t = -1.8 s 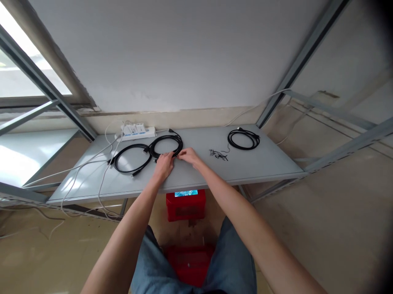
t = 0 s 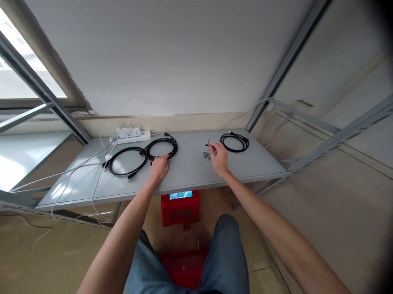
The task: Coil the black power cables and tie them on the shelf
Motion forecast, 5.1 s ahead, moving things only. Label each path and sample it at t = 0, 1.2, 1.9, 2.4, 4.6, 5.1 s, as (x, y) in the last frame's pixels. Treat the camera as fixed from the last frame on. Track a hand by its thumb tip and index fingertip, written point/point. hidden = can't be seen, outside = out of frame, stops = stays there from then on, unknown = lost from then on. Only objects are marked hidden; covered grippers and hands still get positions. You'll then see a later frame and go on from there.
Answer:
small coiled black power cable: (161, 149) (163, 150) (199, 137) stops
left hand: (169, 160)/(170, 159) (170, 161)/(171, 160) (205, 143)/(205, 143) (190, 149)/(194, 140) (165, 167)/(167, 157) (165, 168)/(167, 157)
right hand: (209, 147)/(205, 148) (219, 156)/(213, 151) (219, 156)/(215, 150) (220, 156)/(216, 149) unknown

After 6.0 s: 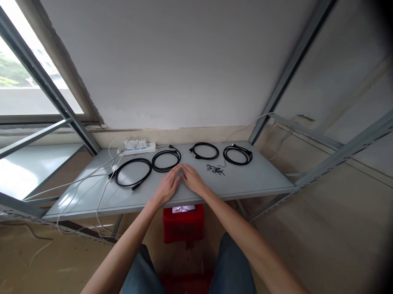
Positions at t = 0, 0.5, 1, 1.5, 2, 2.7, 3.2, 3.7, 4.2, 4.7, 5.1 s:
left hand: (178, 178)/(181, 166) (187, 175)/(188, 168) (187, 175)/(190, 169) (184, 172)/(187, 170) (185, 174)/(186, 167) (185, 173)/(185, 166) (185, 173)/(186, 169) (185, 174)/(185, 168) (185, 174)/(188, 171) stops

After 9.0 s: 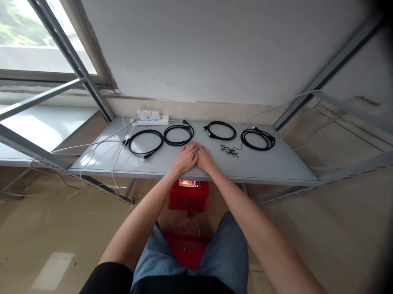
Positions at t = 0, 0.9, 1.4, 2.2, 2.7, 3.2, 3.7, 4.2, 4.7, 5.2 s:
coiled black power cable: (179, 135) (179, 135) (181, 137) (188, 142) (186, 141) (185, 141) stops
left hand: (196, 154)/(200, 147) (190, 158)/(200, 151) (184, 149)/(184, 147) (192, 154)/(187, 156) (189, 154)/(188, 152) (188, 153)/(193, 146) (186, 153)/(196, 143) (188, 153)/(198, 143) (186, 151)/(186, 152) (188, 151)/(186, 152)
right hand: (192, 154)/(189, 144) (193, 154)/(189, 147) (244, 149)/(238, 142) (243, 150)/(239, 147) (243, 153)/(238, 150) (206, 150)/(199, 151) (199, 155)/(190, 150) (199, 155)/(190, 151) (196, 150)/(194, 152) (194, 148)/(191, 151)

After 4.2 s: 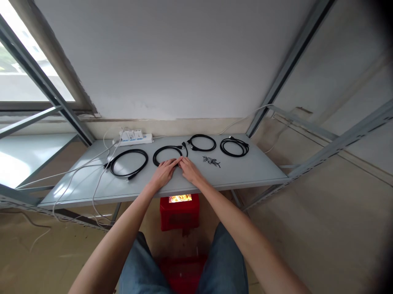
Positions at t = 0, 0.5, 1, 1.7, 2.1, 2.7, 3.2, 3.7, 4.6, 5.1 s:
wavy black twist tie: hidden hidden hidden (183, 161) (182, 159) (176, 164) stops
left hand: (174, 168)/(182, 157) (172, 166)/(172, 167) (174, 166)/(172, 167) (172, 167)/(171, 169) (171, 168)/(171, 168) (175, 168)/(174, 167) (173, 168)/(174, 168) (171, 167)/(174, 159) (172, 167)/(175, 164) (172, 165)/(173, 167)
right hand: (185, 168)/(176, 166) (182, 164)/(179, 167) (179, 162)/(176, 165) (186, 159)/(182, 163) (185, 158)/(182, 162) (179, 162)/(176, 163) (176, 163)/(175, 161) (176, 164)/(173, 163) (178, 163)/(174, 158) (177, 165)/(175, 163)

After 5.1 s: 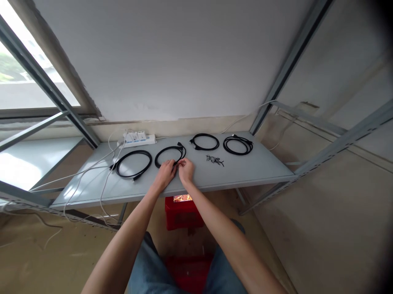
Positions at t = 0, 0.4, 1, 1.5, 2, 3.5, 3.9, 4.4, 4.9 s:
right hand: (180, 166)/(179, 163) (177, 161)/(182, 161) (178, 161)/(184, 159) (175, 162)/(175, 157) (176, 162)/(174, 158) (177, 162)/(176, 162) (174, 161)/(176, 161) (179, 158)/(178, 162) (184, 158)/(183, 160)

